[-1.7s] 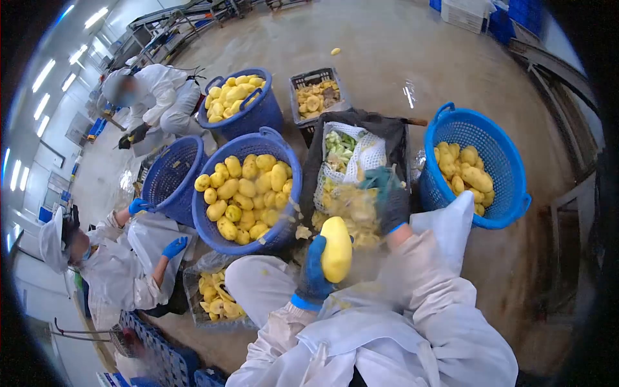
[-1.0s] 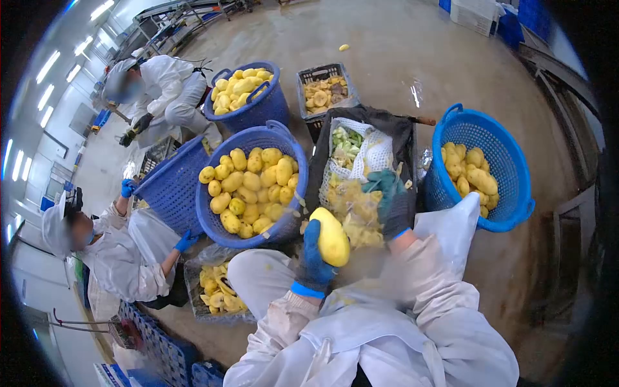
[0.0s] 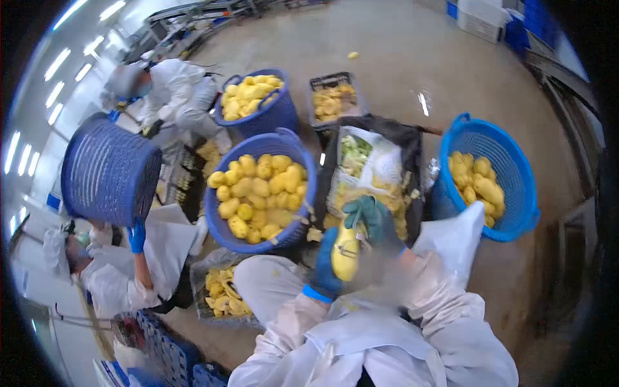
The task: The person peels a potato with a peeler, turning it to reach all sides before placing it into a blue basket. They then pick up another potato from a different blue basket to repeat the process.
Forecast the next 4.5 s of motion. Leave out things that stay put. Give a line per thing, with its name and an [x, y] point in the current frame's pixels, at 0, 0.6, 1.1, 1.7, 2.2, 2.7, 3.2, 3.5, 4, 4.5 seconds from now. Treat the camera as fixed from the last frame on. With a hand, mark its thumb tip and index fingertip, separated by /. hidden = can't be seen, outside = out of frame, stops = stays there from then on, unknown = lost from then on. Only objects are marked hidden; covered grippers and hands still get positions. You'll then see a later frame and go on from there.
large peeled yellow potato: [345, 251] [351, 246] [350, 248] [350, 247] [351, 254] [353, 257] [348, 253] [341, 255] [333, 264] [343, 248]
metal vegetable peeler: [352, 244] [368, 237] [375, 211] [374, 221] [384, 215] [390, 211] [383, 213] [388, 208] [369, 204] [373, 192]
left hand: [332, 237]/[344, 232] [349, 255]/[358, 235] [357, 260]/[344, 233] [354, 257]/[343, 229] [358, 257]/[355, 234] [355, 255]/[354, 234] [337, 246]/[358, 240] [326, 247]/[353, 240] [330, 257]/[346, 244] [329, 240]/[352, 242]
right hand: [373, 197]/[364, 203] [383, 192]/[362, 198] [379, 178]/[371, 184] [384, 186]/[373, 187] [389, 184]/[381, 187] [396, 183]/[386, 183] [387, 189]/[376, 187] [387, 187]/[380, 184] [380, 180]/[365, 182] [380, 170]/[368, 171]

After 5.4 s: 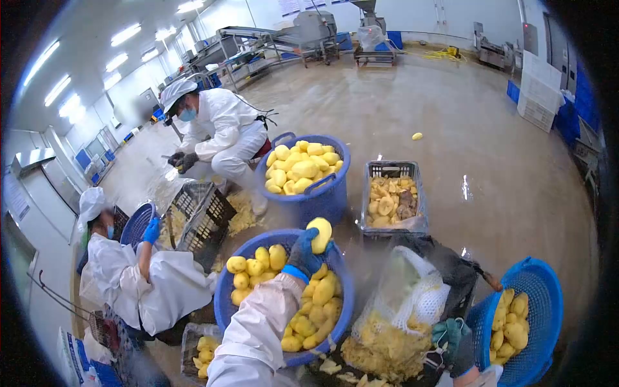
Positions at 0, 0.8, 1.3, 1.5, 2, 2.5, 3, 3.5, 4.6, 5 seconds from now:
large peeled yellow potato: [318, 235] [334, 160] stops
metal vegetable peeler: [438, 355] [429, 361] [422, 360] [420, 363] [431, 383] [425, 382] outside outside outside outside
long yellow potato: hidden [325, 290] [325, 290] [325, 290] [325, 290] [326, 286] [311, 309] outside outside outside
left hand: [314, 231]/[321, 226] [262, 260]/[256, 249] [276, 282]/[269, 266] [329, 297]/[319, 274] [325, 310]/[315, 291] [334, 299]/[327, 285] [288, 326]/[303, 311] outside outside outside
right hand: [452, 321]/[446, 327] [447, 324]/[437, 334] [440, 325]/[431, 333] [441, 327]/[431, 336] [454, 349]/[445, 352] [446, 349]/[438, 351] [468, 369]/[453, 373] outside/[384, 384] outside [426, 383]/[412, 380]

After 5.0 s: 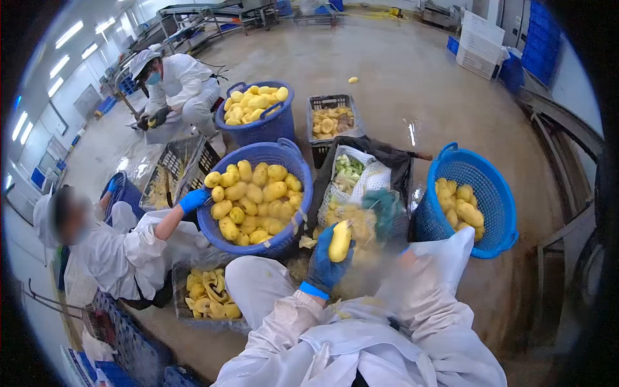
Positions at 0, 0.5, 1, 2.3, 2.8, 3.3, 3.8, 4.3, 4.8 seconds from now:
metal vegetable peeler: [372, 223] [372, 228] [352, 242] [386, 215] [349, 240] [358, 248] [366, 234] [361, 233] [359, 233]
long yellow potato: [339, 242] [344, 246] [347, 244] [344, 244] [349, 249] [353, 227] [363, 224] [358, 229] [357, 229]
purple-blue basket of unpeeled potatoes: [254, 199] [254, 199] [254, 199] [254, 199] [254, 199] [254, 199] [218, 199] [218, 181] [216, 168]
left hand: [349, 247]/[340, 229] [346, 244]/[349, 235] [360, 250]/[354, 236] [342, 243]/[354, 233] [359, 253]/[356, 234] [324, 230]/[318, 213] [247, 221]/[242, 226] [249, 186]/[245, 196] [250, 173]/[245, 177]
right hand: [383, 195]/[371, 196] [381, 203]/[368, 205] [379, 204]/[372, 203] [391, 193]/[384, 193] [365, 210]/[359, 212] [369, 207]/[349, 208] [371, 200]/[356, 203] [367, 203]/[355, 210] [367, 202]/[356, 208]

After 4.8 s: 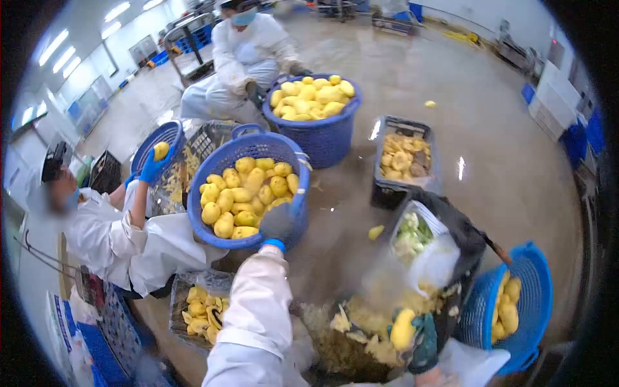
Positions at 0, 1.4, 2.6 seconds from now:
metal vegetable peeler: [406, 352] [450, 380] [479, 386]
long yellow potato: [402, 330] [461, 359] [492, 365]
purple-blue basket of unpeeled potatoes: [249, 190] [253, 220] [253, 220]
left hand: [292, 210]/[285, 211] [408, 336]/[412, 315] [336, 303]/[326, 288]
right hand: [430, 315]/[415, 321] [487, 353]/[474, 354] [519, 359]/[508, 360]

